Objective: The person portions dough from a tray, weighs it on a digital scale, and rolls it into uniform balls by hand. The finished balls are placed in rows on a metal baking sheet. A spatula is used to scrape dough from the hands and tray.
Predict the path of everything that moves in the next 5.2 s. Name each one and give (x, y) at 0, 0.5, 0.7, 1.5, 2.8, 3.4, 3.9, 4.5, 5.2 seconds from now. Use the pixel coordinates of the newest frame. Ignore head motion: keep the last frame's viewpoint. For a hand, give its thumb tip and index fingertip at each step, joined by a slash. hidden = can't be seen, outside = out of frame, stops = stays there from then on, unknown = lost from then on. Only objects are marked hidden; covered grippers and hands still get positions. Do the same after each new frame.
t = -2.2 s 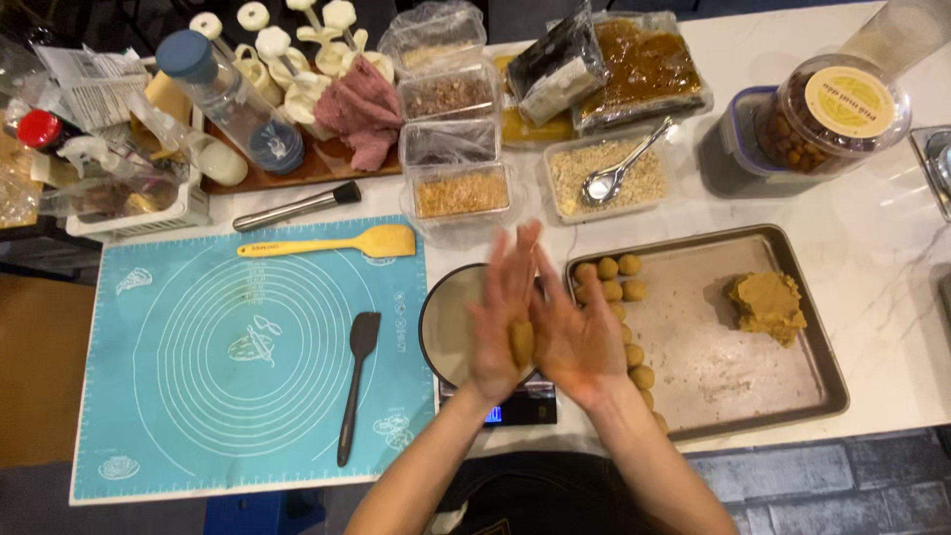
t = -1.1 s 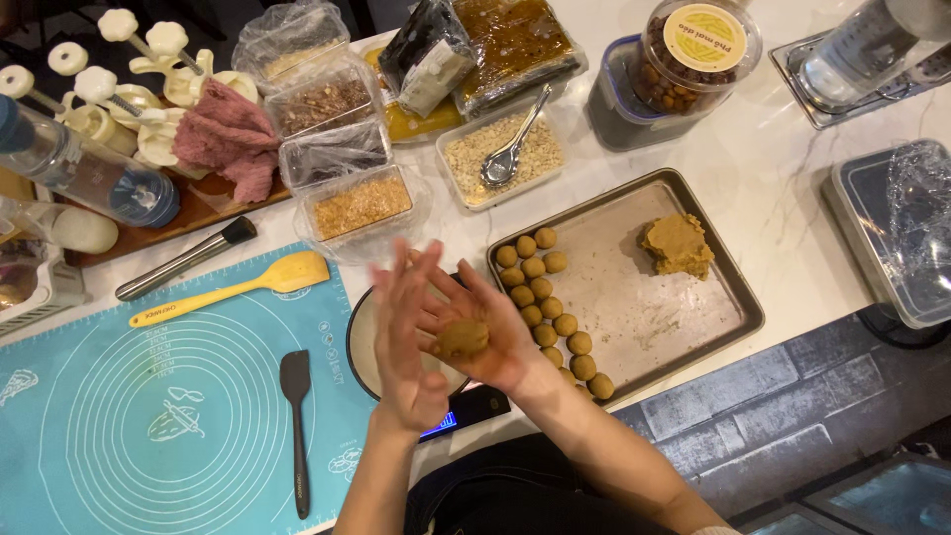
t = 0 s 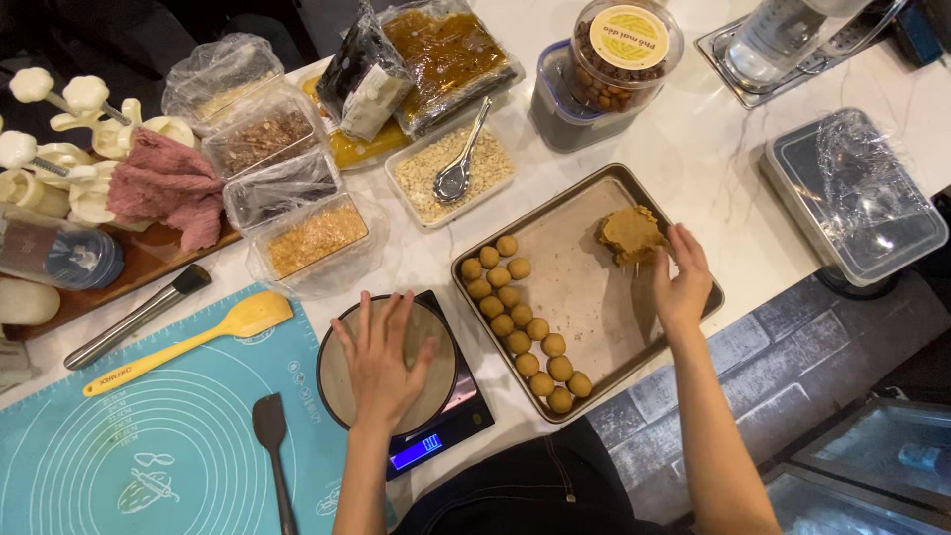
left hand: (429, 342)/(410, 301) (425, 340)/(405, 291) (414, 332)/(395, 287) (284, 343)/(308, 293) (302, 330)/(332, 277) (412, 321)/(388, 282) (423, 340)/(401, 291) (363, 346)/(357, 291) (312, 323)/(340, 276)
right hand: (661, 247)/(670, 227) (653, 254)/(657, 240) (657, 253)/(660, 240) (664, 246)/(667, 235) (410, 405)/(391, 366) (600, 266)/(599, 245) (648, 215)/(648, 207) (665, 207)/(667, 197) (388, 388)/(377, 362)

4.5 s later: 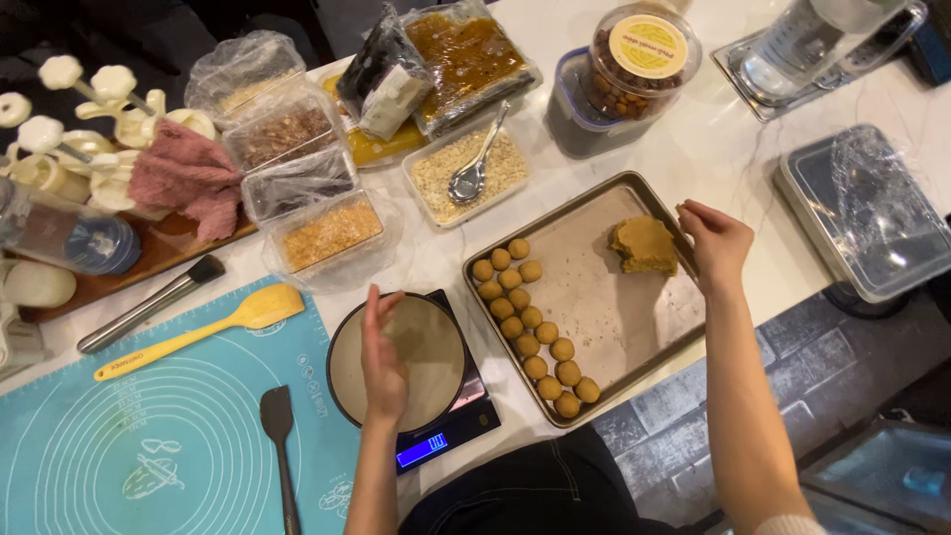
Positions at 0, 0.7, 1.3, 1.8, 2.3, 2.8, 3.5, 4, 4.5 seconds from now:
tan dough ball: hidden (390, 360) hidden hidden hidden (389, 346) (389, 346) (382, 344) (429, 364)
left hand: (380, 340)/(374, 285) (328, 316)/(357, 270) (324, 321)/(353, 273) (430, 309)/(394, 268) (346, 318)/(338, 271) (245, 369)/(252, 314) (282, 353)/(269, 329) (406, 346)/(378, 317) (423, 358)/(393, 292)
right hand: (684, 212)/(686, 201) (402, 383)/(393, 357) (408, 398)/(394, 352) (458, 349)/(438, 320) (420, 373)/(401, 338) (440, 347)/(428, 323) (452, 325)/(448, 305) (486, 316)/(482, 292) (430, 299)/(388, 314)

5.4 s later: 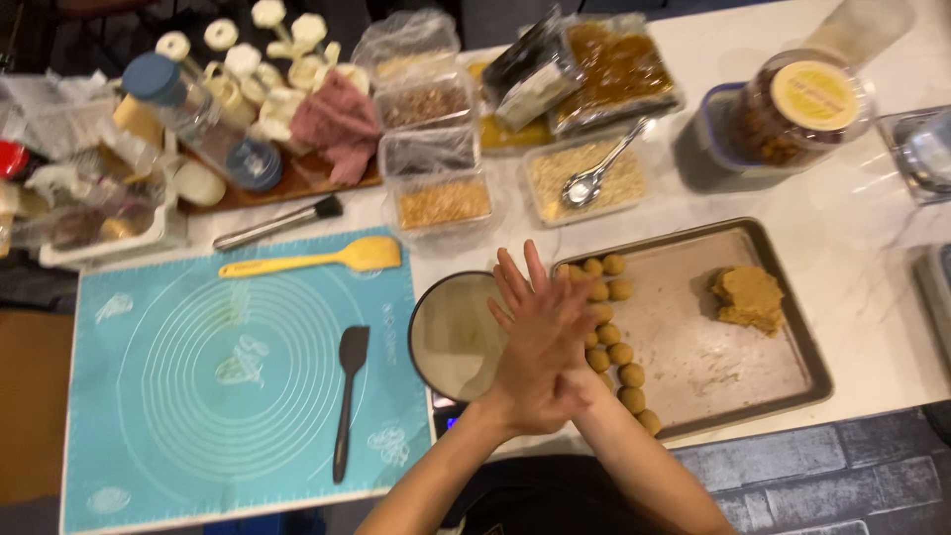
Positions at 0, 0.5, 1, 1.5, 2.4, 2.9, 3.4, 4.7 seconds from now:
left hand: (594, 380)/(588, 302) (525, 301)/(502, 235) (522, 362)/(524, 258) (463, 357)/(445, 268) (563, 337)/(563, 251) (545, 326)/(545, 247) (617, 390)/(599, 283) (516, 387)/(507, 279)
right hand: (571, 283)/(523, 248) (538, 276)/(497, 256) (553, 268)/(504, 239) (548, 258)/(476, 243) (590, 296)/(552, 224) (579, 267)/(518, 242) (594, 275)/(523, 239) (550, 274)/(494, 249)

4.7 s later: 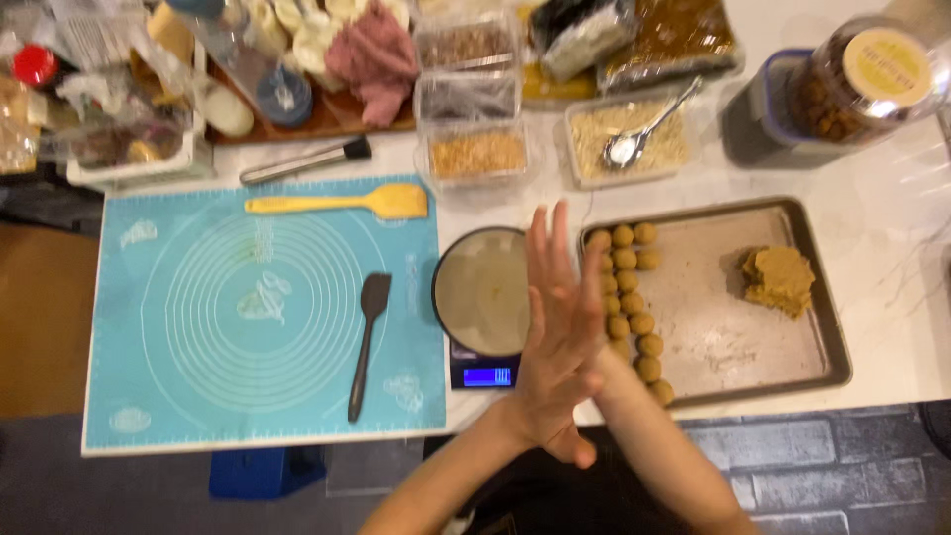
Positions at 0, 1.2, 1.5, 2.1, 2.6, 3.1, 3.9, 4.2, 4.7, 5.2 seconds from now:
tan dough ball: hidden (446, 304) (457, 318) (463, 319) (467, 320) (494, 308) (596, 280) (594, 265) (588, 270) (598, 271)
black silicone spatula: (366, 345) (366, 345) (366, 345) (366, 345) (366, 345) (366, 345) (369, 329) (345, 291) (394, 290) (409, 272)
left hand: (562, 367)/(558, 257) (396, 327)/(380, 234) (398, 398)/(418, 266) (487, 344)/(494, 246) (447, 374)/(430, 276) (369, 314)/(352, 240) (357, 341)/(350, 331) (320, 290)/(331, 276) (388, 283)/(402, 270) (400, 265)/(420, 251)
right hand: (595, 255)/(535, 225) (507, 313)/(492, 232) (520, 275)/(525, 206) (528, 288)/(516, 240) (476, 282)/(481, 242) (514, 248)/(471, 228) (631, 236)/(601, 205) (632, 223)/(605, 196) (621, 228)/(593, 204) (633, 229)/(604, 204)

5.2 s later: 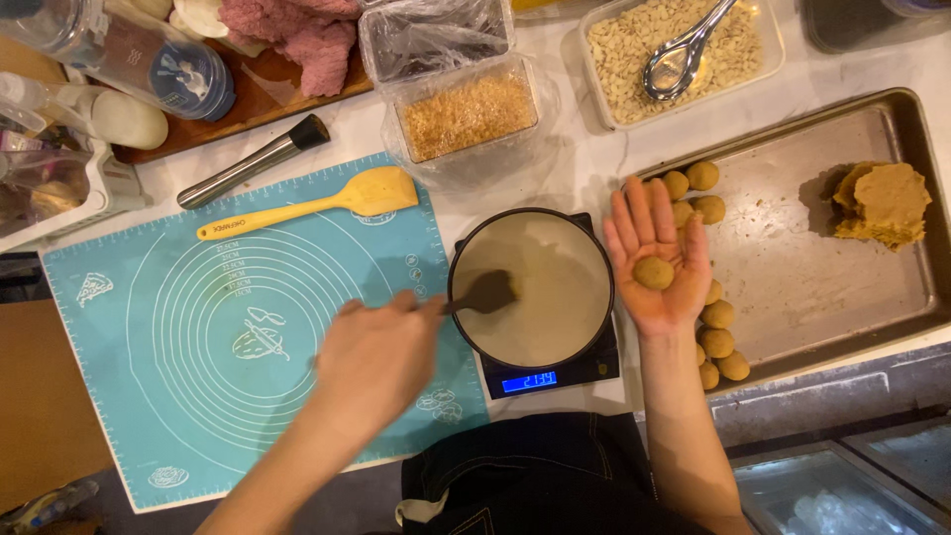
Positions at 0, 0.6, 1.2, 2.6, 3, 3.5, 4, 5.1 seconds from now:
black silicone spatula: (423, 314) (459, 282) (410, 359) (444, 314) (495, 290) (484, 301) (466, 291) (502, 315)
left hand: (416, 332)/(435, 302) (452, 304)/(455, 302) (397, 385)/(418, 336) (432, 344)/(444, 316) (484, 309)/(495, 291) (475, 312)/(481, 296) (447, 311)/(479, 272) (485, 330)/(525, 300)
right hand: (698, 217)/(657, 183) (689, 218)/(648, 185) (693, 213)/(649, 181) (691, 222)/(645, 187) (688, 223)/(641, 188) (698, 224)/(653, 187) (695, 229)/(653, 191) (696, 238)/(661, 200)

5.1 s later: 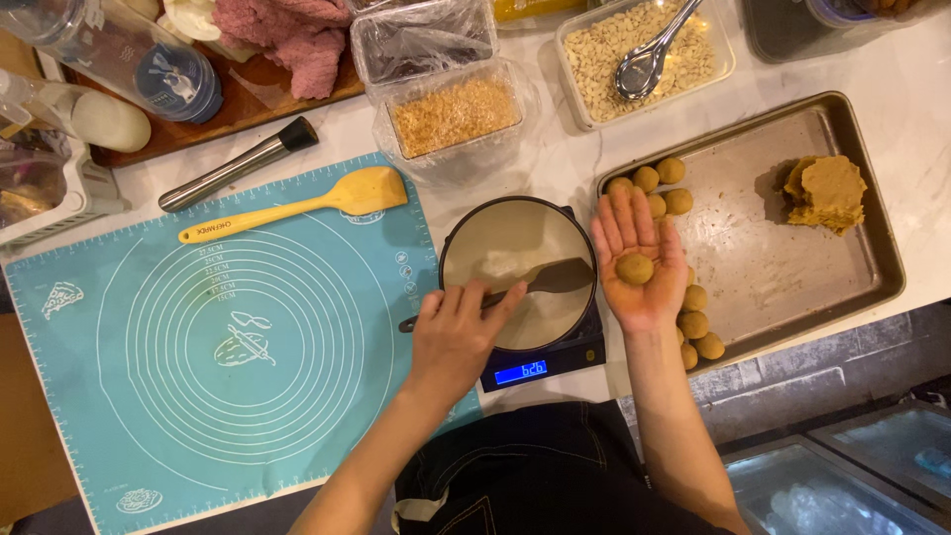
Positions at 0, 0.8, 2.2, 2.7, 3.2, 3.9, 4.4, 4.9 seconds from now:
tan dough ball: (635, 269) (633, 289) (624, 299) (593, 330) (575, 308) (578, 298) hidden hidden
black silicone spatula: (498, 297) (446, 318) (485, 356) (494, 363) (497, 363) (483, 370) (485, 374) (426, 355)
left hand: (480, 314)/(519, 282) (439, 334)/(454, 306) (470, 382)/(486, 347) (489, 379)/(496, 349) (476, 389)/(501, 362) (456, 405)/(484, 369) (457, 398)/(493, 368) (415, 389)/(423, 360)
right hand: (670, 222)/(635, 189) (667, 241)/(630, 210) (673, 263)/(637, 222) (646, 302)/(616, 259) (607, 261)/(564, 231) (612, 249)/(562, 219) (594, 249)/(539, 235) (512, 319)/(511, 275)

